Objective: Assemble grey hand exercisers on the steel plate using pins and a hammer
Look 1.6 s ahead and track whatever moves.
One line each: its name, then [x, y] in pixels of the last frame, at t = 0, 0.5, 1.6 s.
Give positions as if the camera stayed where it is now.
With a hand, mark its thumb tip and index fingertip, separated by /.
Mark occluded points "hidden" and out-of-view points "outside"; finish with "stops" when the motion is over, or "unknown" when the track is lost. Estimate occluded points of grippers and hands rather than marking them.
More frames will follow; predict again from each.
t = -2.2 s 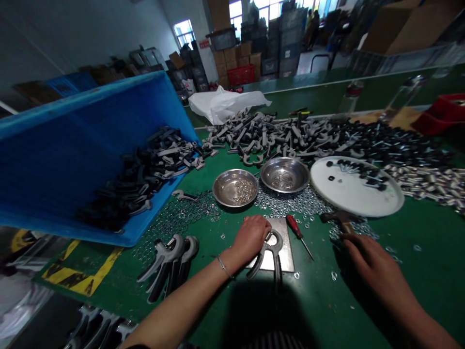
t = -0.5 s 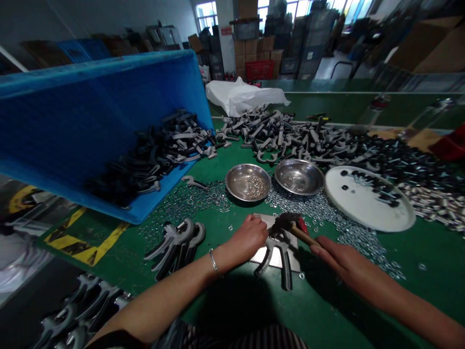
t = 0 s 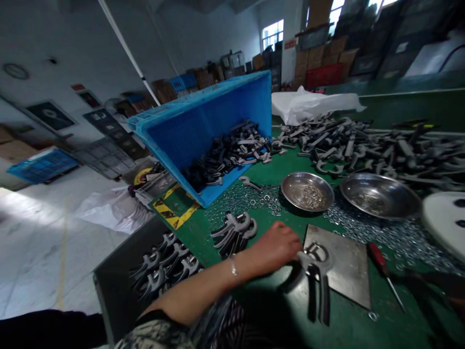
grey hand exerciser: [312, 272] [224, 231] [241, 259]
bunch of grey hand exercisers: [234, 232] [234, 232] [252, 247]
left hand: [299, 257]/[295, 248] [220, 218]/[219, 223] [253, 282]/[244, 240]

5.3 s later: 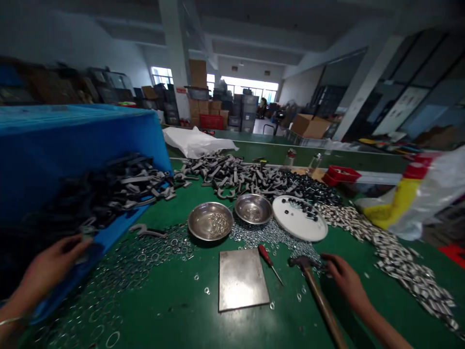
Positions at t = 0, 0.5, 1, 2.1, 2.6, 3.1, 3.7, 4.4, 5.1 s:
grey exerciser handle with spring mount: hidden [171, 288] [190, 287] [215, 333] [212, 309] [212, 347] [143, 308] [180, 310] [218, 281]

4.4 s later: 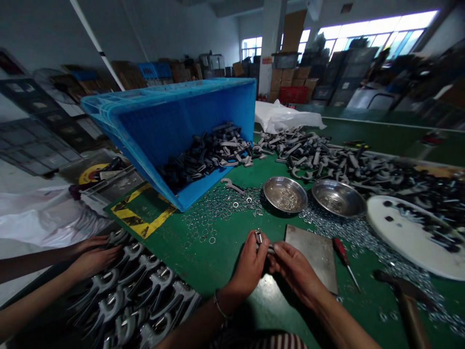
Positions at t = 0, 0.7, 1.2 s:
grey exerciser handle with spring mount: [264, 246] [298, 244] [288, 246]
left hand: [267, 239]/[269, 242] [306, 239]/[304, 249] [286, 223]/[285, 232]
right hand: [276, 247]/[271, 250] [376, 219]/[371, 215] unknown

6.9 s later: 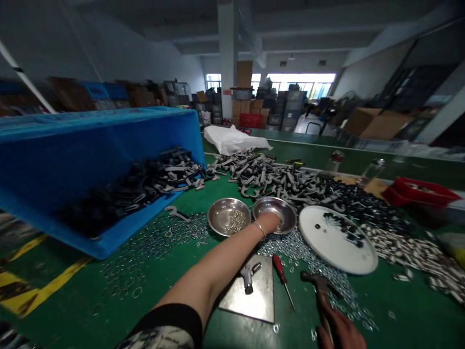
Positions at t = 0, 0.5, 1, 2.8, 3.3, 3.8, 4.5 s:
wooden-handled claw hammer: hidden [323, 305] hidden [304, 285] stops
grey exerciser handle with spring mount: [248, 277] [248, 277] [248, 277] [266, 296] hidden hidden [246, 335]
grey hooked exerciser handle: hidden hidden hidden hidden [243, 181] [234, 204] [209, 333]

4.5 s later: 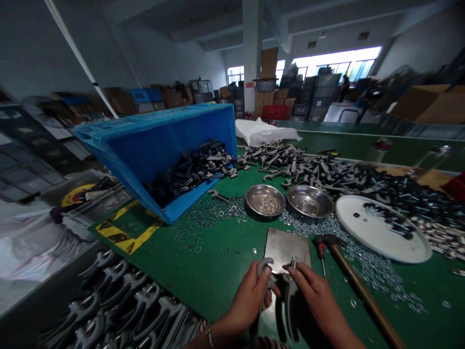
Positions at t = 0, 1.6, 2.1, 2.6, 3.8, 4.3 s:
wooden-handled claw hammer: [349, 273] [349, 273] [349, 273] hidden [326, 260] [326, 259]
grey exerciser handle with spring mount: [290, 291] [284, 261] [284, 261] [284, 261] [285, 261] [289, 258]
grey hooked exerciser handle: [263, 278] [279, 244] [279, 244] [279, 244] [300, 252] [297, 247]
left hand: [271, 268]/[273, 272] [299, 204]/[299, 207] unknown
right hand: [288, 268]/[287, 278] [312, 207]/[314, 209] [314, 200]/[311, 199] [302, 239]/[302, 247] [329, 264]/[322, 255] [325, 256]/[319, 261]

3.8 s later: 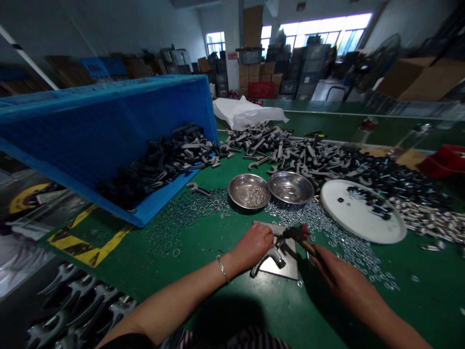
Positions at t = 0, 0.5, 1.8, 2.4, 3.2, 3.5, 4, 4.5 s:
wooden-handled claw hammer: [311, 252] [312, 253] [349, 261] stops
red-handled screwdriver: [306, 232] [306, 232] [286, 231] [287, 224] [316, 223] stops
grey hooked exerciser handle: [285, 246] [282, 242] [278, 259] [280, 261] [280, 257] [280, 257] [280, 257] [280, 262]
left hand: [275, 243]/[271, 244] [272, 254]/[266, 220] [269, 259]/[262, 243] [271, 261]/[265, 244] [252, 195]/[252, 194] [243, 193]/[247, 192] [246, 248]/[245, 246] [267, 243]/[266, 244]
right hand: [314, 260]/[307, 249] [310, 254]/[304, 257] [280, 232]/[284, 233] [286, 217]/[284, 223] [258, 194]/[259, 195] [260, 190]/[258, 191] [297, 257]/[298, 265] [271, 247]/[272, 251]

